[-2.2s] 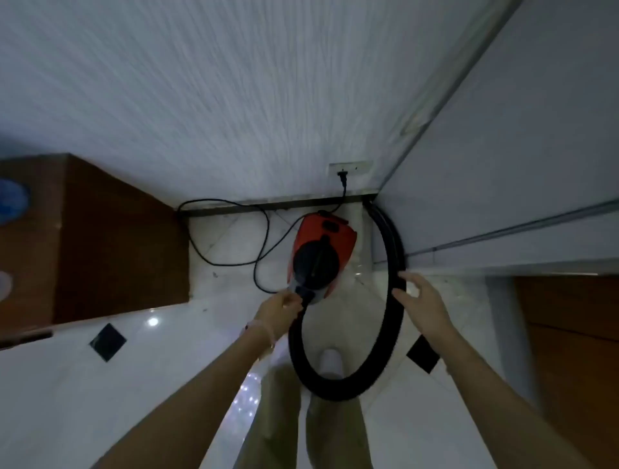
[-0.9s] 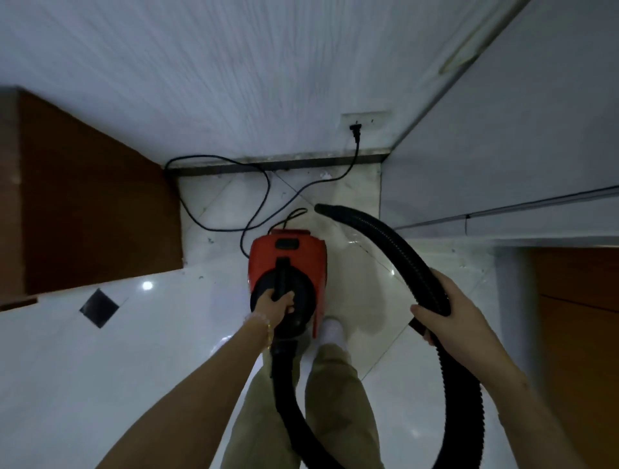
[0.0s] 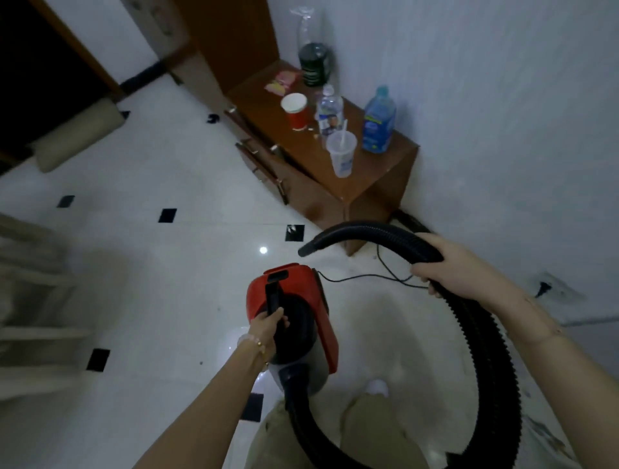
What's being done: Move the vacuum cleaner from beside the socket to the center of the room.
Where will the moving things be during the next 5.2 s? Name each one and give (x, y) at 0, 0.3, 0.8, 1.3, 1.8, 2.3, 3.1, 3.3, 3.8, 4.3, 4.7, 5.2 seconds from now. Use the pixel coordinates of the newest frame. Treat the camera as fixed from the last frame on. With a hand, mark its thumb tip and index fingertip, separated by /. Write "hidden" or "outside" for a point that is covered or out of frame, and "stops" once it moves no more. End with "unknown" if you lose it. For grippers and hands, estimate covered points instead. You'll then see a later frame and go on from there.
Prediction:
red canister vacuum cleaner: (292, 317) (211, 326) (105, 294) (57, 235) (44, 180) (40, 127) (94, 84) (109, 84) (117, 85) (120, 101) (130, 120) (143, 126)
black ribbed vacuum hose: (491, 358) (358, 304) (167, 223) (102, 141) (65, 82) (34, 40) (73, 23) (71, 29) (27, 55) (28, 73) (45, 90) (64, 93)
left hand: (284, 311)/(288, 315) (207, 316)/(210, 318) (101, 288)/(100, 289) (47, 231)/(44, 228) (32, 172)/(30, 169) (27, 116)/(24, 112) (84, 70)/(79, 66) (100, 69)/(95, 66) (108, 71)/(101, 68) (108, 87)/(103, 85) (112, 103)/(117, 107) (123, 107)/(129, 110)
right hand: (414, 269)/(402, 237) (290, 242)/(277, 217) (128, 187)/(118, 170) (65, 125)/(56, 115) (45, 75)/(38, 66) (37, 32)/(34, 22) (93, 17)/(105, 14) (103, 25)/(114, 23) (64, 57)/(75, 59) (60, 78)/(68, 81) (68, 97)/(75, 100) (81, 100)/(88, 104)

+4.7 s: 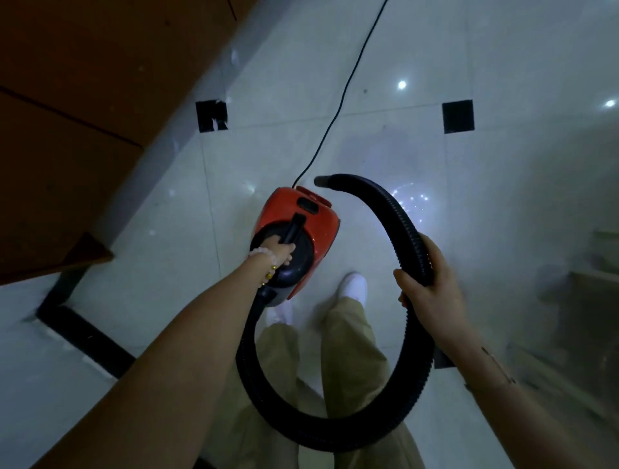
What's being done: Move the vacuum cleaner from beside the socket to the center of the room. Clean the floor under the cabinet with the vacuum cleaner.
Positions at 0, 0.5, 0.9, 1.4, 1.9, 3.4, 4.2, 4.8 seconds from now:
red canister vacuum cleaner: (294, 237) (278, 240) (277, 239) (274, 234) stops
black ribbed vacuum hose: (418, 343) (332, 361) (313, 353) (325, 336) (348, 306) (244, 350) (213, 349) (207, 340)
left hand: (292, 245)/(287, 248) (267, 260)/(263, 259) (254, 271)/(252, 264) (257, 249)/(254, 240) (303, 237)/(290, 210) (170, 273)/(171, 282) (147, 278)/(150, 273) (136, 275)/(137, 271)
right hand: (399, 270)/(408, 232) (329, 307)/(340, 275) (305, 302)/(313, 274) (321, 284)/(328, 266) (339, 265)/(346, 250) (205, 334)/(196, 302) (170, 332)/(173, 307) (158, 326)/(159, 300)

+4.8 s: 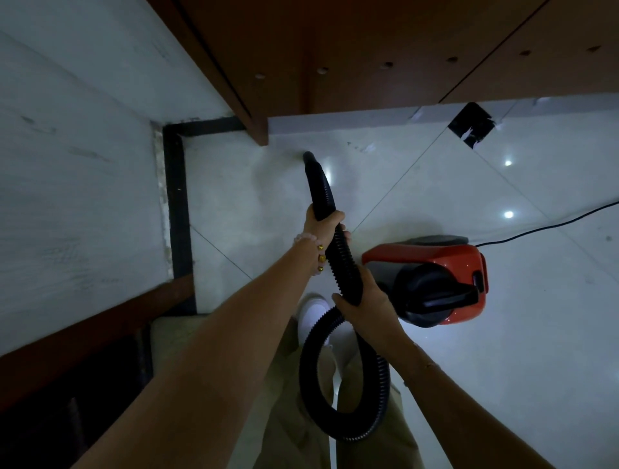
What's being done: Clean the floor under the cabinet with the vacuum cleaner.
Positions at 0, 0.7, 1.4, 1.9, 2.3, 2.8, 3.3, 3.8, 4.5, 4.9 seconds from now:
black ribbed vacuum hose: (372, 358) (366, 327) (351, 283) (348, 267) (348, 269) (375, 302) (373, 361) (379, 365) (395, 330) (416, 325)
left hand: (346, 217)/(336, 208) (318, 202)/(310, 195) (310, 165)/(301, 162) (324, 163)/(305, 154) (336, 165)/(322, 156) (379, 199)/(362, 188) (405, 261)/(395, 249) (424, 268)/(414, 253) (441, 232)/(425, 215) (466, 228)/(456, 209)
right hand: (336, 293)/(347, 264) (320, 269)/(327, 245) (303, 223)/(311, 209) (309, 204)/(312, 205) (316, 196)/(317, 200) (355, 234)/(357, 238) (370, 300)/(375, 294) (384, 302)/(390, 298) (401, 259)/(400, 260) (425, 254)/(425, 255)

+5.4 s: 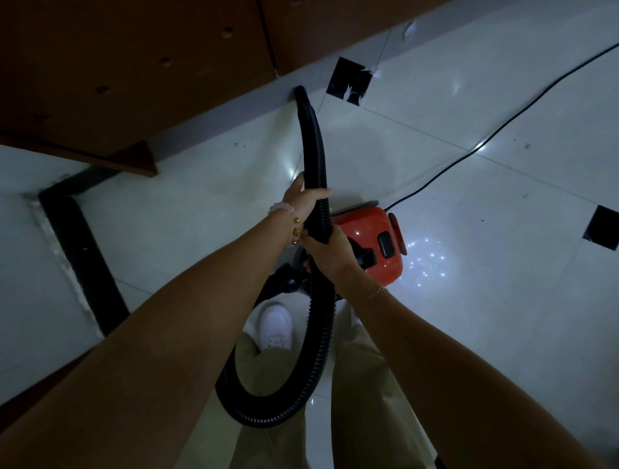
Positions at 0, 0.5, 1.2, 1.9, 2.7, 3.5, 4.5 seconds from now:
black ribbed vacuum hose: (321, 309) (315, 296) (344, 282) (372, 270) (374, 306) (426, 281) (455, 255)
left hand: (331, 192)/(318, 176) (303, 181)/(295, 175) (359, 167)/(333, 156) (409, 151)/(386, 136) (413, 201)/(410, 181) (445, 170)/(419, 159) (480, 145)/(448, 129)
right hand: (301, 236)/(310, 232) (282, 234)/(289, 227) (324, 214)/(329, 215) (369, 186)/(369, 191) (368, 242)/(368, 243) (412, 214)/(409, 216) (444, 184)/(446, 185)

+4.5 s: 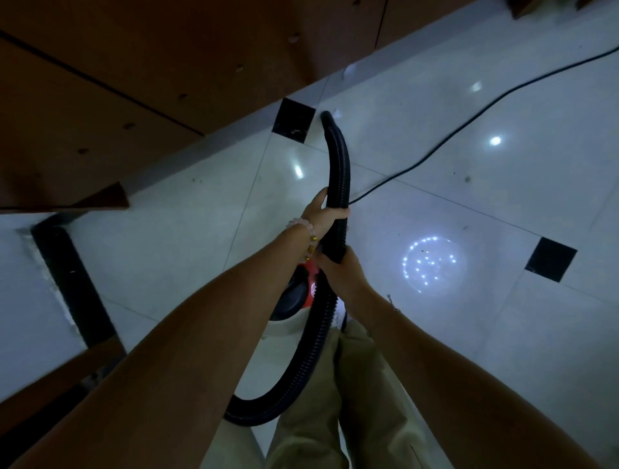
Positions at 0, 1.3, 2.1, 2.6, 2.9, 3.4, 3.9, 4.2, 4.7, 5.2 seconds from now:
black ribbed vacuum hose: (321, 314) (325, 319) (336, 261) (337, 243) (355, 230) (378, 231) (379, 279) (364, 320) (337, 362) (365, 340)
left hand: (352, 214)/(338, 191) (367, 226)/(359, 203) (344, 152)/(322, 140) (359, 147)/(335, 129) (396, 144)/(375, 123) (430, 154)/(418, 127) (428, 199)/(413, 174) (405, 230)/(388, 207) (357, 253)/(340, 235) (341, 243)/(335, 231)
right hand: (314, 251)/(316, 252) (325, 259)/(325, 262) (323, 191)/(329, 199) (331, 179)/(334, 181) (363, 170)/(365, 173) (396, 170)/(397, 176) (387, 217)/(387, 228) (364, 253)/(365, 263) (325, 295)/(330, 298) (369, 269)/(372, 272)

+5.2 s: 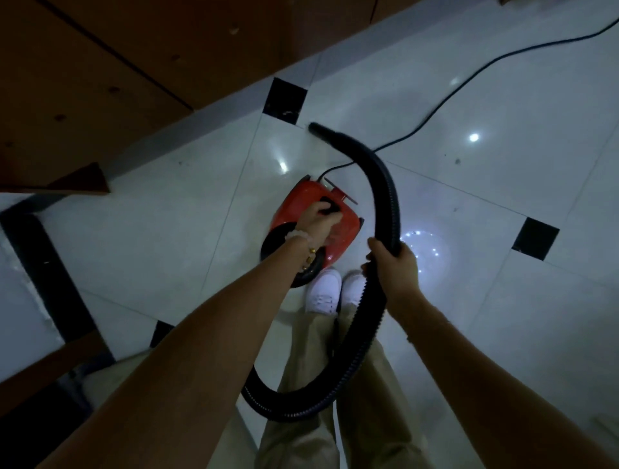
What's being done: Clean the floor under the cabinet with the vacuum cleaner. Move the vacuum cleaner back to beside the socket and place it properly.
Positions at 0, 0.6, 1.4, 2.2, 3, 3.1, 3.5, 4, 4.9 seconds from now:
black ribbed vacuum hose: (368, 311) (397, 292) (403, 320) hidden hidden hidden hidden hidden hidden
left hand: (340, 216)/(333, 206) (339, 236)/(336, 201) (308, 254)/(295, 240) unknown
right hand: (371, 240)/(373, 244) (400, 228)/(402, 233) (406, 239)/(406, 243) unknown

